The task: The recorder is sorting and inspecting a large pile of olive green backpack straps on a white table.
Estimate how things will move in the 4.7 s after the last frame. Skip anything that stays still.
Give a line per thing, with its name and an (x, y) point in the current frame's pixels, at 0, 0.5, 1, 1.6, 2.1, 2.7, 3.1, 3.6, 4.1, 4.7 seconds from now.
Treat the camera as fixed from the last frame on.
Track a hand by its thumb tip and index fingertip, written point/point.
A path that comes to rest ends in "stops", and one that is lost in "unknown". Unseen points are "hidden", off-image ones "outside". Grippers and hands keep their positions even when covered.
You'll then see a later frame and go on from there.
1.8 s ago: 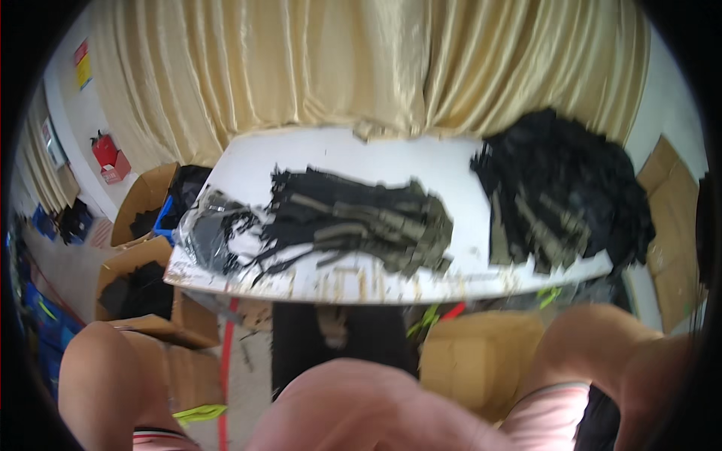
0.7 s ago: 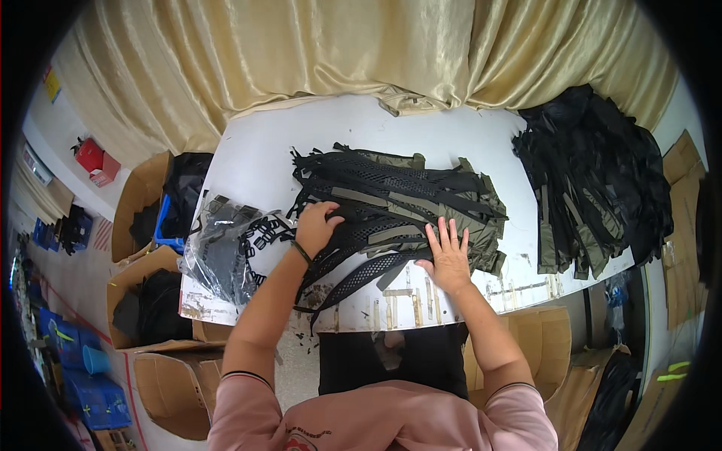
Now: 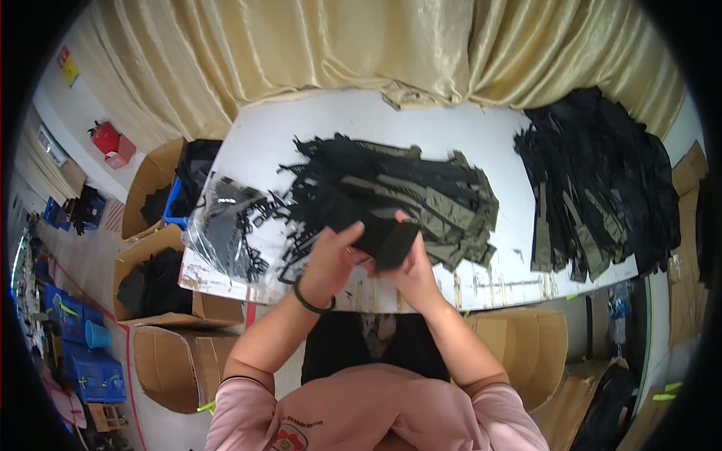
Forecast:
olive green and black mesh backpack strap: (355, 223) (372, 263) (369, 277) (352, 302) (383, 320) (377, 330) (378, 338) (385, 340) (378, 342) (382, 347)
left hand: (357, 224)/(367, 215) (416, 291)/(416, 274) (422, 289)/(416, 284) (421, 296)/(410, 292) (409, 283)/(415, 281) (408, 291)/(409, 289) (412, 320)/(410, 305) (415, 323)/(417, 311) (403, 342)/(403, 323) (304, 350)/(297, 340)
right hand: (383, 264)/(391, 225) (424, 299)/(423, 301) (442, 284)/(443, 272) (428, 279)/(425, 284) (423, 296)/(417, 295) (461, 272)/(462, 268) (444, 289)/(450, 279) (428, 304)/(435, 302) (431, 287)/(433, 285) (461, 329)/(465, 330)

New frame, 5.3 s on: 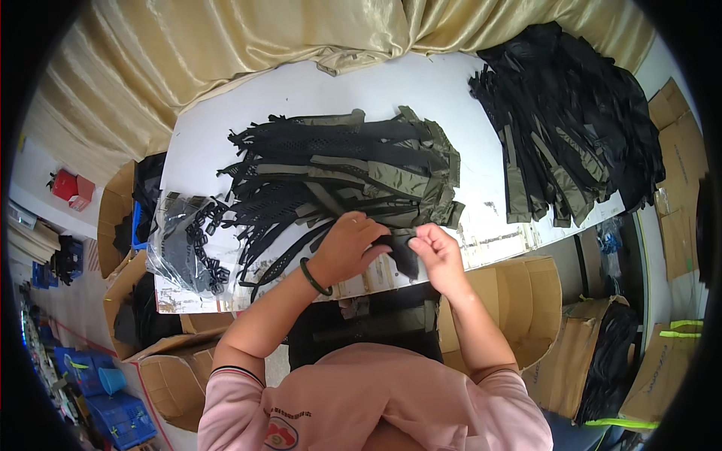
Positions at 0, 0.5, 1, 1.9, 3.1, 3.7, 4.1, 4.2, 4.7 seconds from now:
olive green and black mesh backpack strap: (332, 205) (356, 236) (344, 255) (344, 268) (367, 333) (378, 338) stops
olive green and black mesh backpack strap: hidden hidden hidden hidden hidden (328, 210) (356, 222) (359, 224) (397, 307)
left hand: (382, 253)/(389, 230) (410, 262)/(414, 260) (404, 284)/(389, 280) (398, 286)/(398, 274) (307, 355)/(299, 341) (382, 238)/(398, 215) (415, 257)/(418, 249) (413, 267)/(418, 260) (430, 270)/(426, 260)
right hand: (411, 242)/(412, 240) (431, 269)/(445, 255) (412, 254)/(421, 256) (416, 274)/(416, 272) (443, 306)/(451, 305) (393, 298)/(394, 282) (422, 284)/(432, 282) (425, 291)/(429, 289) (452, 262)/(460, 246)

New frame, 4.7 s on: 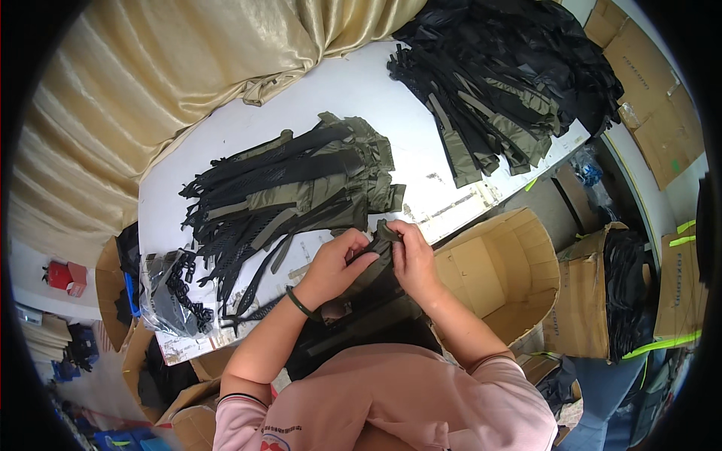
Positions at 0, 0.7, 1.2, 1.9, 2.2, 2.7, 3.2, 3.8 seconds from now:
olive green and black mesh backpack strap: (336, 302) (342, 305) (339, 310) (341, 316) (351, 332) (342, 334) hidden hidden
olive green and black mesh backpack strap: hidden hidden hidden hidden (282, 252) (276, 255) (314, 298) (338, 317)
left hand: (372, 259)/(365, 251) (358, 273)/(362, 266) (358, 278)/(362, 271) (352, 311)/(345, 312) (345, 350)/(332, 342) (333, 254)/(331, 240) (355, 252)/(349, 246) (366, 277)/(361, 274)
right hand: (394, 244)/(393, 227) (380, 262)/(373, 267) (375, 267)/(376, 263) (376, 277)/(382, 274) (392, 270)/(403, 265) (356, 255)/(366, 249) (375, 240)/(370, 222) (366, 253)/(363, 260)

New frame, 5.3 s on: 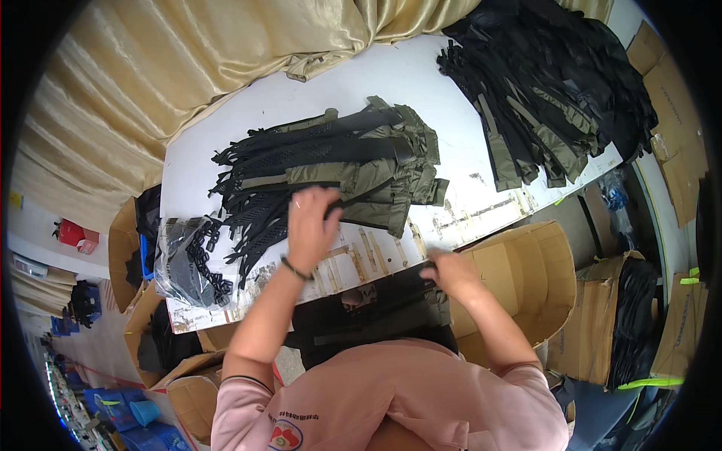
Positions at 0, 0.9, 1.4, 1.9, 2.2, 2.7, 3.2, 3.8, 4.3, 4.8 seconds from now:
olive green and black mesh backpack strap: (310, 205) (357, 297) (376, 305) (359, 302) (362, 305) (361, 306) (371, 320) (382, 311) hidden hidden
olive green and black mesh backpack strap: hidden hidden hidden hidden hidden hidden (328, 155) (336, 155) (324, 227) (329, 238)
left hand: (340, 215)/(336, 197) (393, 255)/(390, 246) (397, 275)/(392, 272) (382, 263)/(388, 256) (383, 264)/(389, 256) (384, 258)/(390, 263) (361, 333)/(348, 326) (361, 305)/(356, 290) (391, 241)/(389, 234) (388, 260)/(379, 258)
right hand: (429, 281)/(438, 264) (401, 252)/(411, 229) (414, 237)/(415, 239) (409, 269)/(394, 268) (406, 270)/(402, 267) (403, 265)/(410, 256) (442, 269)/(450, 273) (399, 155)/(410, 143) (399, 246)/(407, 217) (397, 234)/(400, 233)

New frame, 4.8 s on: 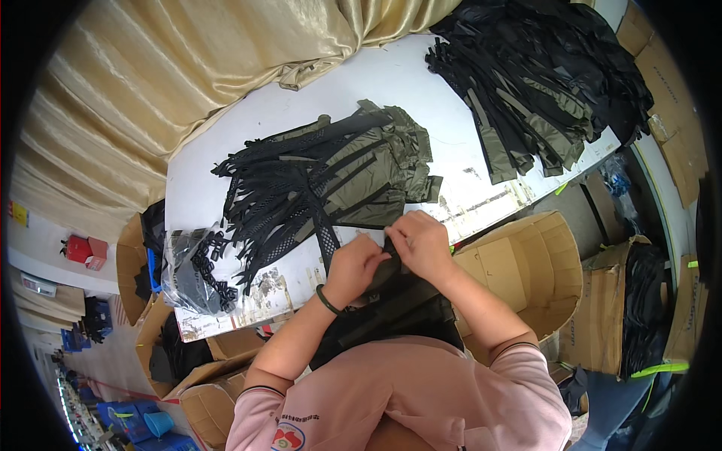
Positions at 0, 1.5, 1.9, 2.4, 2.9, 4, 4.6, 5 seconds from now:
olive green and black mesh backpack strap: (327, 239) (341, 257) (379, 288) (377, 312) (377, 312) hidden hidden hidden
olive green and black mesh backpack strap: hidden hidden hidden (341, 202) (346, 277) (365, 301) (366, 306) (366, 306)
left hand: (386, 258)/(377, 256) (382, 265)/(385, 266) (324, 328)/(322, 327) (342, 302)/(333, 292) (389, 240)/(382, 240) (388, 264)/(391, 256) (393, 268)/(396, 261) (386, 258)/(392, 262)
right hand: (394, 232)/(396, 230) (396, 259)/(402, 256) (478, 240)/(488, 244) (395, 180)/(409, 177) (411, 247)/(424, 234) (405, 257)/(396, 256) (404, 263)/(410, 261) (400, 265)/(406, 258)

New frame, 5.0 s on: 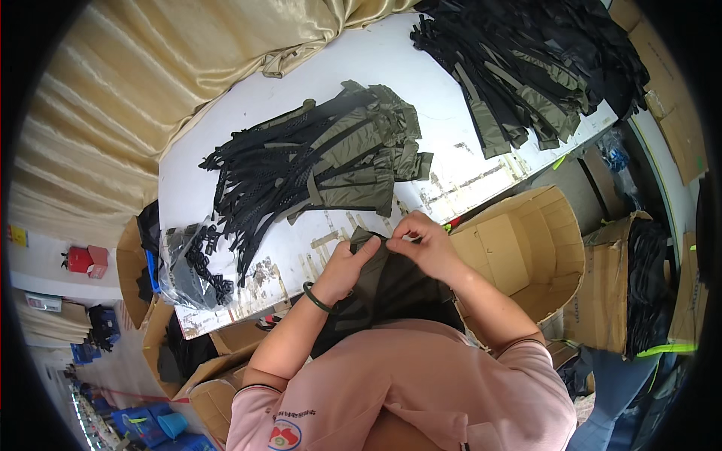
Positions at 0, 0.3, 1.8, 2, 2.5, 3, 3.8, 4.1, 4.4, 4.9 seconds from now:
olive green and black mesh backpack strap: (359, 291) (358, 294) (374, 300) (374, 300) (374, 300) hidden hidden hidden hidden hidden
olive green and black mesh backpack strap: hidden hidden (336, 167) (333, 167) (322, 212) (317, 224) (310, 229) (306, 233) (310, 251) (312, 251)
left hand: (377, 240)/(385, 244) (368, 245)/(377, 247) (344, 247)/(335, 242) (339, 221)/(335, 209) (395, 216)/(389, 201) (396, 221)/(386, 213) (380, 235)/(382, 227) (364, 223)/(373, 218) (379, 229)/(374, 209) (381, 241)/(379, 230)
right hand: (392, 247)/(397, 238) (388, 260)/(389, 249) (394, 132)/(407, 129) (390, 135)/(398, 136) (421, 225)/(428, 221) (411, 214)/(414, 195) (402, 216)/(390, 210) (393, 242)/(376, 230) (397, 216)/(399, 207) (398, 215)/(401, 213)

